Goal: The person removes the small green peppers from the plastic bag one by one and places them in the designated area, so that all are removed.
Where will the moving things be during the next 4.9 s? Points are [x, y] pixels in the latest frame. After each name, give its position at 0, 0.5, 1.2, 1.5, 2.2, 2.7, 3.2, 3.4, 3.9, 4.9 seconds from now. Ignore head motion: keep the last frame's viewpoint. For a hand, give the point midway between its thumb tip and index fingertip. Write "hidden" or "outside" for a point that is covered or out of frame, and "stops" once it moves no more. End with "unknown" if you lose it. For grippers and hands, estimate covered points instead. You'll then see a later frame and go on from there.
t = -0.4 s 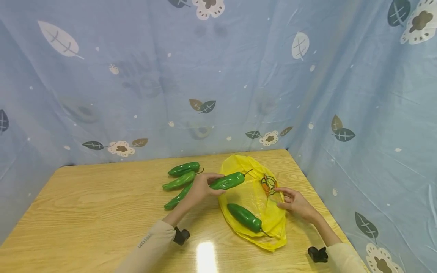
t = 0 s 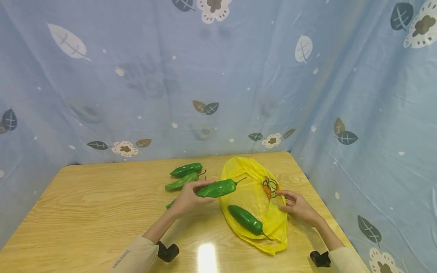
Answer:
green pepper: [217, 189] [196, 204] [189, 217] [188, 216] [188, 214] stops
left hand: [215, 191] [194, 206] [189, 219] [188, 219] [185, 216] [184, 214] [185, 207] [191, 218] [206, 219] [242, 211]

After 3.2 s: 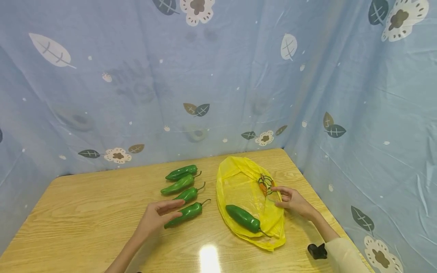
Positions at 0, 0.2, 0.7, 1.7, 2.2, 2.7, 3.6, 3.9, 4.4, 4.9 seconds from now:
green pepper: [243, 218] [243, 218] [243, 218] [243, 218] [243, 218] [245, 219] [248, 218] [250, 213] [250, 212] [237, 205]
left hand: [183, 210] [189, 220] [204, 220] [239, 210] [251, 207] [247, 215] [246, 220] [251, 210] [250, 212] [238, 206]

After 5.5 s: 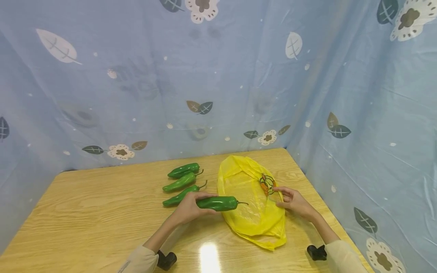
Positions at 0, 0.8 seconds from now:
green pepper: [218, 203] [199, 215]
left hand: [217, 205] [198, 218]

